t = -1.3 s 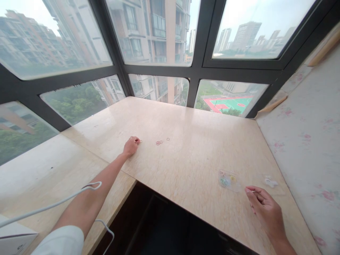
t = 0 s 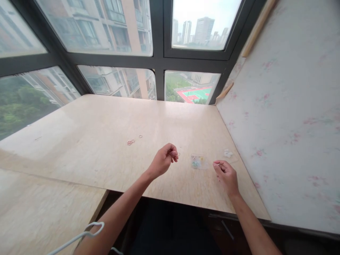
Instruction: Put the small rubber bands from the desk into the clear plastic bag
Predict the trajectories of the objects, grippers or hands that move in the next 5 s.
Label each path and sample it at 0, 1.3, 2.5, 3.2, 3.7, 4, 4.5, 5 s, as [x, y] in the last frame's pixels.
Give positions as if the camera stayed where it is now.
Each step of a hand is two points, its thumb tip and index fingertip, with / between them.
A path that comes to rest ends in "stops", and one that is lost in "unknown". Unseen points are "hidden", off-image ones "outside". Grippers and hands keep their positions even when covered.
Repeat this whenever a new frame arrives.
small red rubber band: [133, 141] [133, 141] [133, 141] [134, 144] [143, 152] [170, 158] [206, 165] hidden
left hand: [176, 152]/[175, 155] [163, 160]/[164, 159] [144, 202]/[152, 197] [144, 201]/[152, 196] [144, 201]/[153, 195] [146, 200]/[154, 195] [148, 198]/[155, 193] [148, 189]/[151, 188]
right hand: [214, 164]/[214, 165] [215, 164]/[215, 165] [134, 146]/[133, 142] [134, 144]/[134, 146] [141, 153]/[145, 153] [170, 161]/[173, 161] [206, 166]/[208, 166] [212, 167]/[213, 168]

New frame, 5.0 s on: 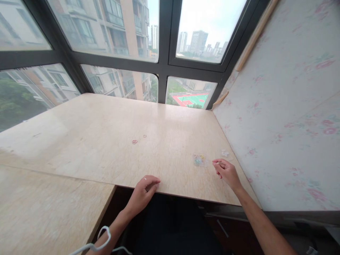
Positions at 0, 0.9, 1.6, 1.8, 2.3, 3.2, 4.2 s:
tiny red rubber band: [145, 136] [144, 136] [150, 134] [161, 132] [200, 151] hidden hidden
left hand: [157, 183]/[160, 182] [143, 137]/[145, 138] [148, 134]/[149, 135] [160, 132]/[160, 134] [196, 149]/[198, 152] [197, 157]/[199, 160] [152, 173]/[153, 174]
right hand: [213, 164]/[213, 164] [216, 168]/[215, 167] [216, 167]/[215, 167] [217, 167]/[215, 167] [218, 166]/[216, 166] [218, 166]/[216, 166] [171, 152]/[171, 151]

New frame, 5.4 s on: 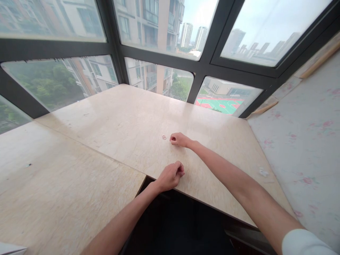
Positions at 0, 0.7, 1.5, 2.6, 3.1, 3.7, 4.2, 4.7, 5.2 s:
small red rubber band: [171, 140] [227, 168] [247, 174] hidden hidden hidden hidden hidden hidden
small red rubber band: [164, 137] [164, 137] [164, 137] [164, 137] [164, 137] [165, 137] [163, 137] [184, 135] [235, 160]
left hand: [182, 173]/[182, 173] [184, 174]/[182, 174] [186, 174]/[184, 175] [180, 155]/[173, 155] [163, 135]/[157, 135] [166, 138]/[164, 137] [165, 138]/[164, 139] [187, 135]/[182, 137] [237, 159]/[235, 159]
right hand: [172, 142]/[172, 142] [228, 168]/[228, 171] [246, 175]/[247, 177] [255, 178]/[252, 178] stops

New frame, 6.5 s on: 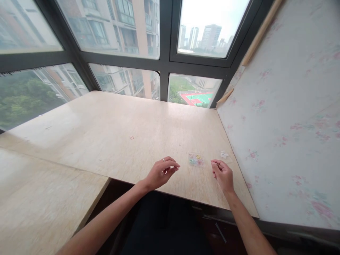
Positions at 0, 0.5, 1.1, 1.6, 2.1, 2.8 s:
small red rubber band: [132, 138] [132, 138] [132, 138] [131, 141] [140, 142] [204, 160]
left hand: [177, 169]/[179, 170] [134, 168]/[134, 169] [129, 175]/[134, 176] [128, 180]/[132, 181] [127, 180]/[131, 181] [134, 176]/[138, 179]
right hand: [212, 163]/[211, 162] [203, 160]/[205, 159] [133, 141]/[131, 140] [134, 142]/[134, 144] [140, 145]/[142, 144] [204, 162]/[205, 161]

